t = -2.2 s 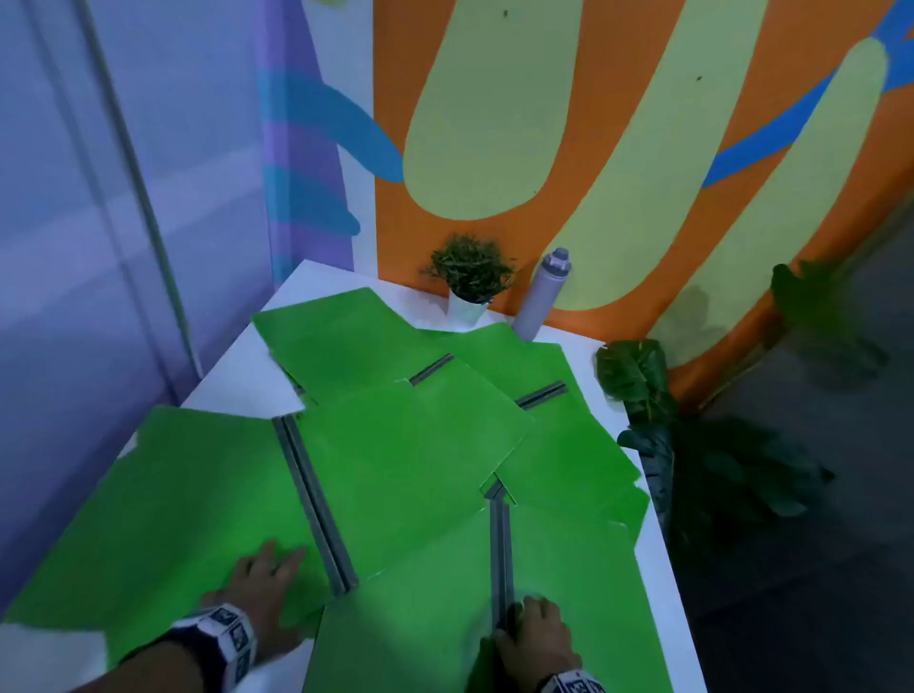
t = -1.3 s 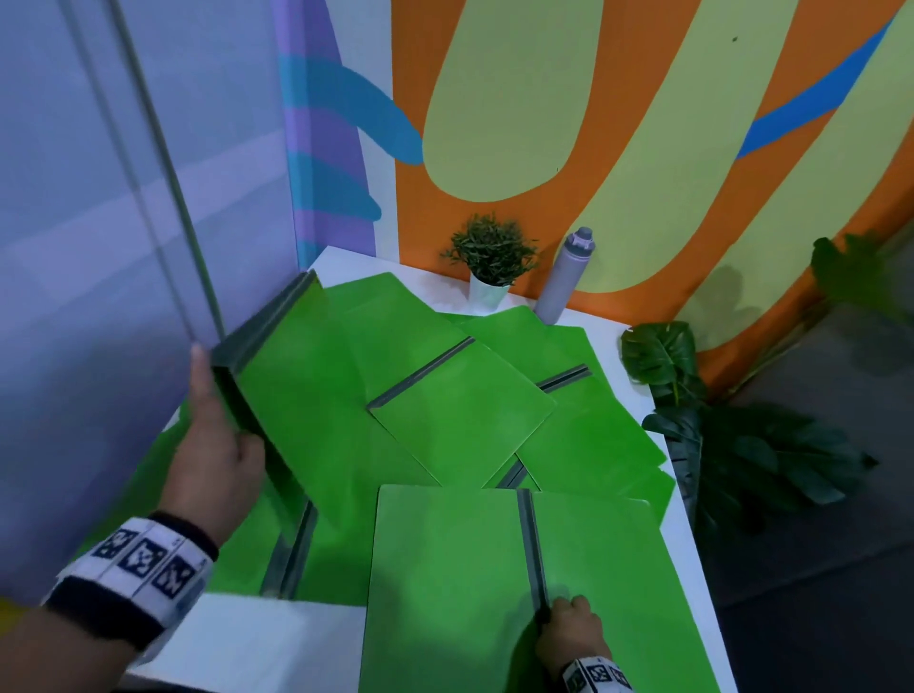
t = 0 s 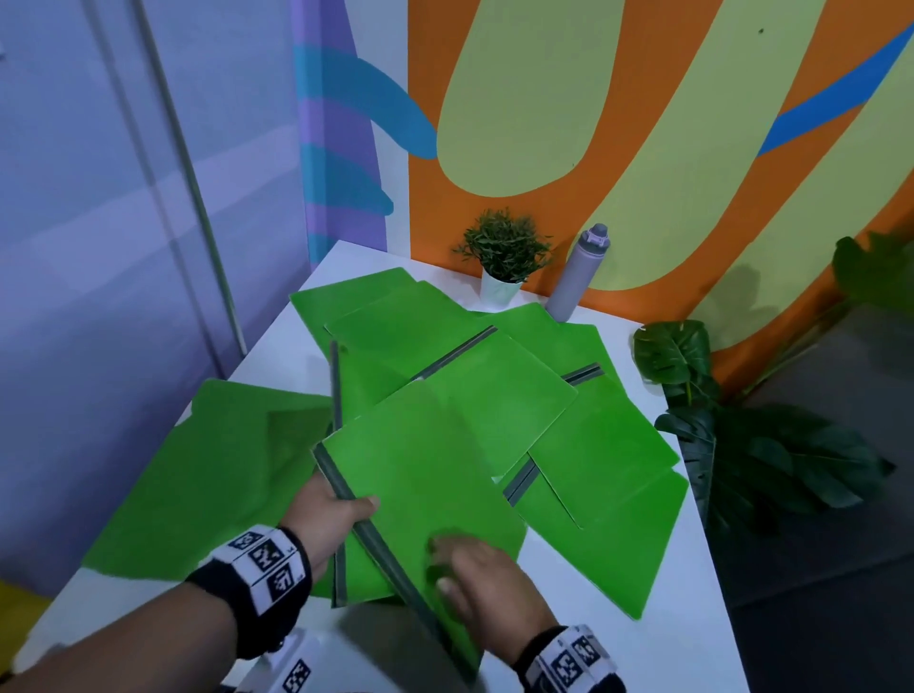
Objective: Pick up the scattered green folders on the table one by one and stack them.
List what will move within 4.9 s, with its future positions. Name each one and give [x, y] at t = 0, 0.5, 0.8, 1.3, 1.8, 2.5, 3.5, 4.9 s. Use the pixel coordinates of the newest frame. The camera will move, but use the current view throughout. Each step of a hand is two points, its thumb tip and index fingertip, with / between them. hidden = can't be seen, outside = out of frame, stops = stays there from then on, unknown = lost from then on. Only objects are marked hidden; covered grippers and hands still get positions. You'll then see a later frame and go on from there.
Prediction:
green folder with grey spine: [364, 414] [487, 388] [524, 398] [505, 418] [522, 410] hidden hidden hidden
green folder with grey spine: [421, 500] [475, 509] [521, 505] [510, 543] [532, 533] [501, 538] hidden hidden
green folder with grey spine: [293, 479] [293, 479] [320, 487] [292, 501] [303, 432] [442, 434] [410, 413] [303, 392]
green folder with grey spine: [446, 359] [446, 359] [446, 359] [446, 359] [446, 359] [446, 359] [446, 359] [460, 372]
green folder with grey spine: [586, 529] [586, 529] [586, 529] [586, 529] [586, 529] [586, 529] [594, 490] [557, 475]
left hand: [381, 501]/[362, 496] [392, 449]/[392, 455] [316, 562]/[319, 522] [290, 568]/[271, 564] [251, 479]/[256, 482] [315, 469]/[332, 459] [310, 472]/[301, 454] [221, 448]/[213, 430]
right hand: [438, 575]/[427, 541] [548, 496]/[584, 482] [584, 506]/[617, 497] [579, 531]/[611, 521] [600, 525]/[634, 515] [540, 470]/[552, 478] [512, 499]/[519, 467] [521, 440]/[533, 411]

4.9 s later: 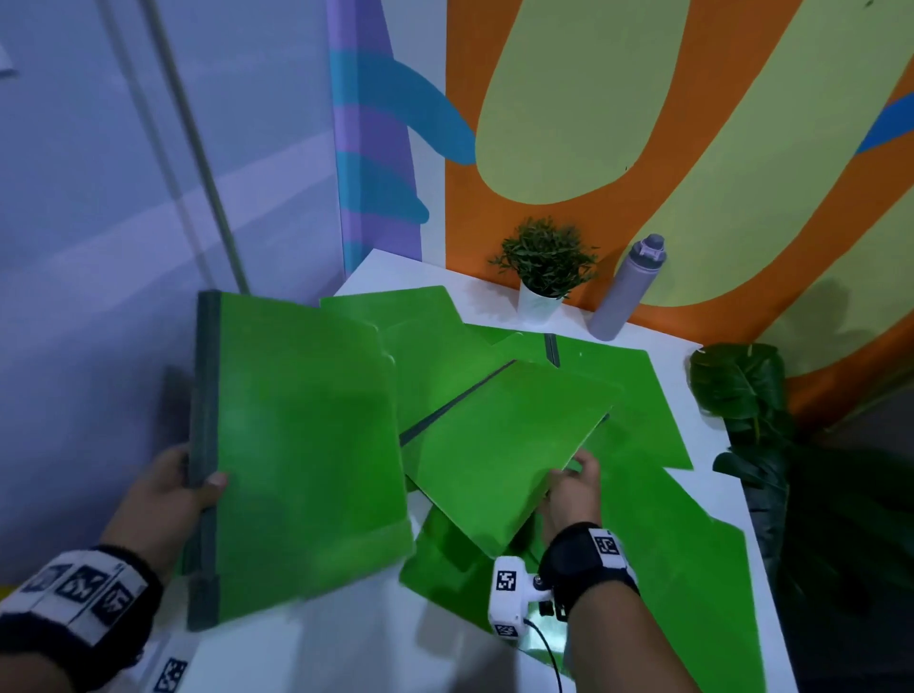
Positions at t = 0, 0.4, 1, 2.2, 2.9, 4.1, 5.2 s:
green folder with grey spine: [300, 436] [291, 357] hidden hidden hidden hidden hidden
green folder with grey spine: [478, 421] [534, 390] [366, 483] [366, 447] [376, 460] hidden hidden
green folder with grey spine: [621, 457] [584, 456] [547, 454] [572, 495] [572, 487] [422, 499] [530, 541]
green folder with grey spine: [400, 312] [400, 312] [400, 312] [400, 312] [400, 312] [400, 312] [389, 432]
left hand: [224, 480]/[218, 459] [242, 409]/[226, 345] [314, 508]/[308, 440] [306, 478]/[313, 425] [320, 488]/[329, 437] [379, 534]/[357, 449] [379, 553]/[395, 524]
right hand: [554, 484]/[569, 450] [621, 450]/[649, 405] [503, 503]/[519, 472] [563, 531]/[568, 517] [531, 536]/[532, 549] [428, 572]/[424, 571] [597, 563]/[630, 552]

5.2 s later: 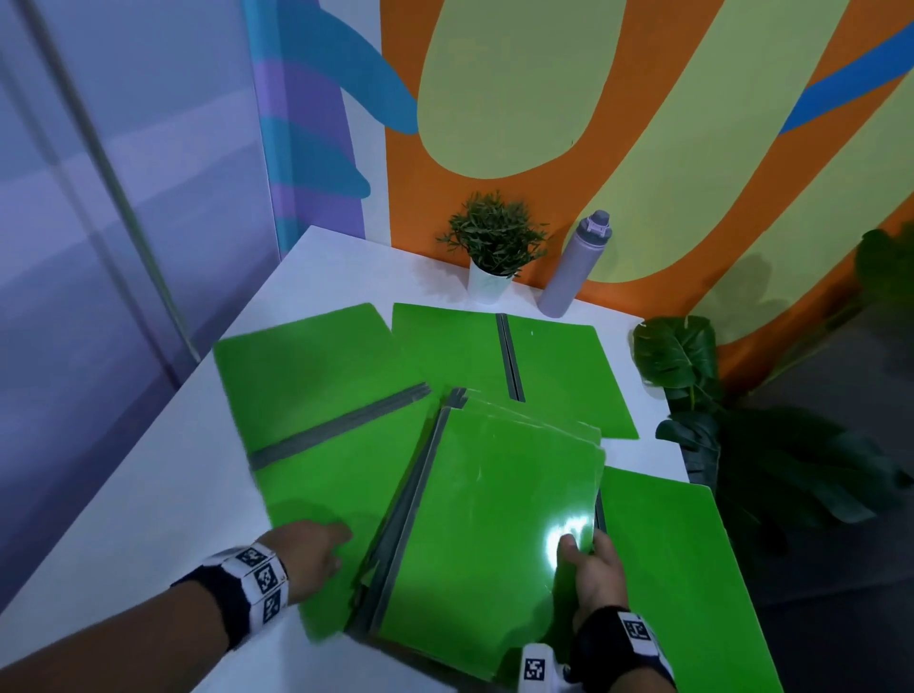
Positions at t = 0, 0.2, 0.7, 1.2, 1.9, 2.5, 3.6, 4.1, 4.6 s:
green folder with grey spine: [493, 529] [477, 548] [465, 573] [482, 542] hidden hidden hidden hidden hidden
green folder with grey spine: [340, 426] [328, 493] [311, 526] [310, 379] [411, 537] [372, 526] hidden hidden hidden
green folder with grey spine: [628, 564] [628, 564] [628, 564] [628, 564] [628, 564] [607, 565] [419, 514] [397, 486] [370, 460]
left hand: [335, 554]/[351, 521] [313, 523]/[318, 503] [280, 562]/[277, 556] [195, 382]/[195, 379] [329, 551]/[314, 525] [311, 548]/[282, 531] [356, 504]/[302, 531] [337, 533]/[263, 517] [296, 507]/[266, 484]
right hand: [557, 540]/[586, 526] [551, 555]/[574, 536] [541, 576]/[562, 557] [551, 551]/[583, 527] [522, 537]/[529, 510] [625, 656]/[660, 660] [380, 609]/[392, 553] [491, 458]/[491, 438] [489, 450]/[488, 418]

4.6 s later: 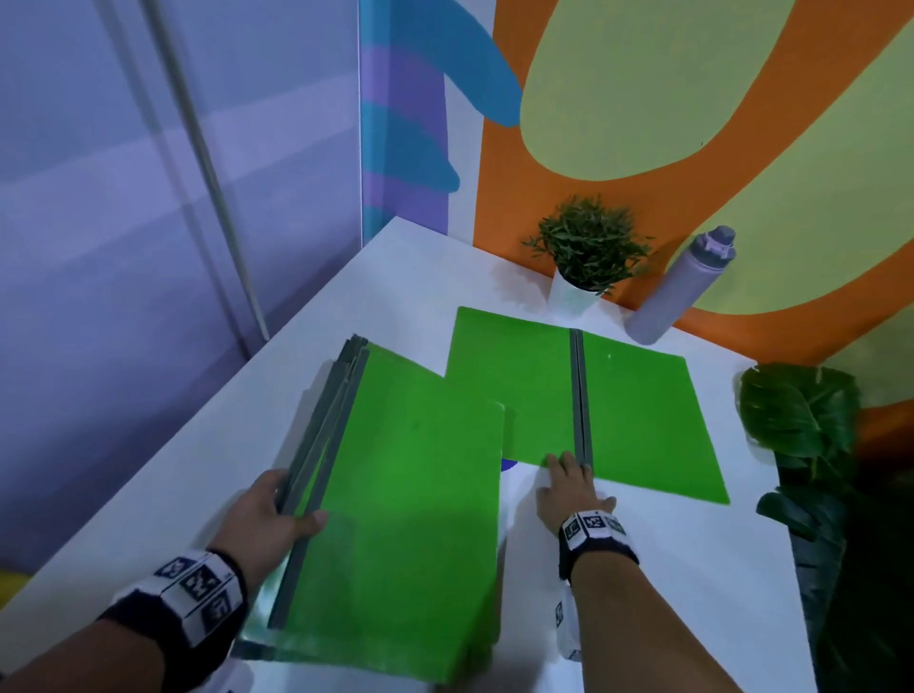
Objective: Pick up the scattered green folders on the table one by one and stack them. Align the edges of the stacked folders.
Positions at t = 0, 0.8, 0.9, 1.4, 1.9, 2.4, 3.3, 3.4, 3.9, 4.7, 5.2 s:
green folder with grey spine: [400, 500] [411, 530] [424, 542] [486, 657] [497, 639] [499, 649] [537, 660] [519, 660] hidden hidden hidden
green folder with grey spine: [581, 400] outside outside outside [344, 607] [323, 531] [441, 421] [442, 413] [460, 618] [441, 600] [438, 606]
left hand: [325, 515]/[301, 482] [321, 540]/[310, 493] [329, 550]/[314, 497] [382, 650]/[388, 579] [317, 659]/[322, 560] [323, 626]/[302, 552] [294, 449]/[300, 425] [297, 453]/[304, 407] [334, 628]/[347, 576] [365, 455]/[365, 421] [352, 416]/[368, 422]
right hand: [545, 488]/[549, 451] [545, 654]/[529, 636] [554, 651]/[532, 643] [575, 661]/[608, 676] [607, 686]/[633, 673] [611, 690]/[637, 678] outside outside [556, 675]/[566, 641] [641, 568]/[650, 525] [647, 552]/[641, 532]

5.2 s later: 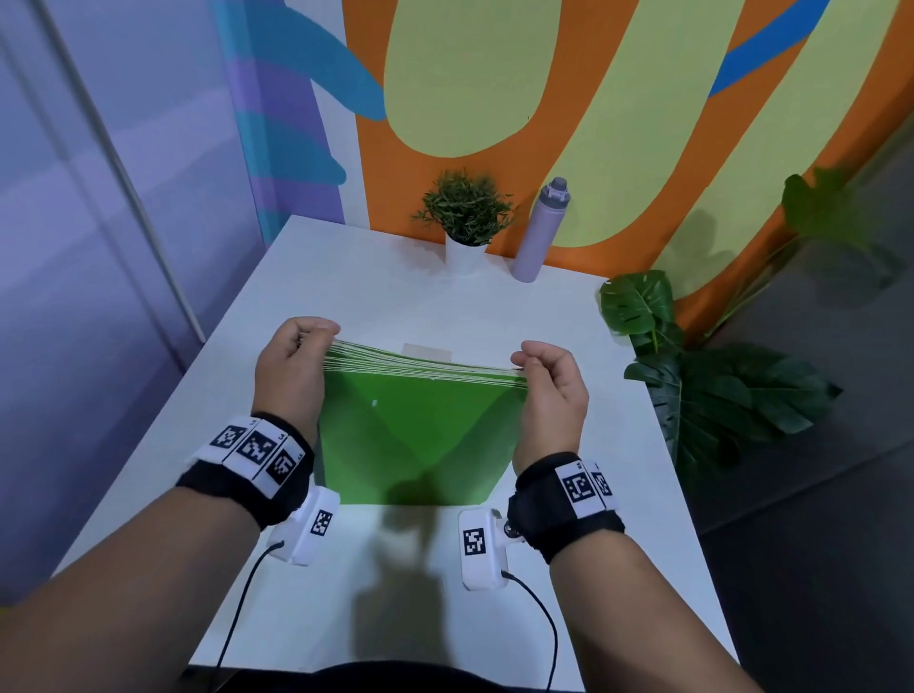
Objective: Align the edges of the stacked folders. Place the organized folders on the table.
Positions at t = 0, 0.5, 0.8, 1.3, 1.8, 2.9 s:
green folder with grey spine: [417, 432] [414, 429] [412, 431] [413, 429] [376, 397] [446, 325]
left hand: [330, 325]/[341, 329] [374, 395]/[336, 348] [372, 412]/[344, 372] [356, 453]/[341, 421] [329, 396]/[304, 414] [300, 493]/[302, 458]
right hand: [529, 362]/[522, 349] [503, 415]/[531, 365] [500, 420]/[519, 383] [496, 462]/[499, 443] [486, 426]/[496, 434] [464, 358]/[455, 364]

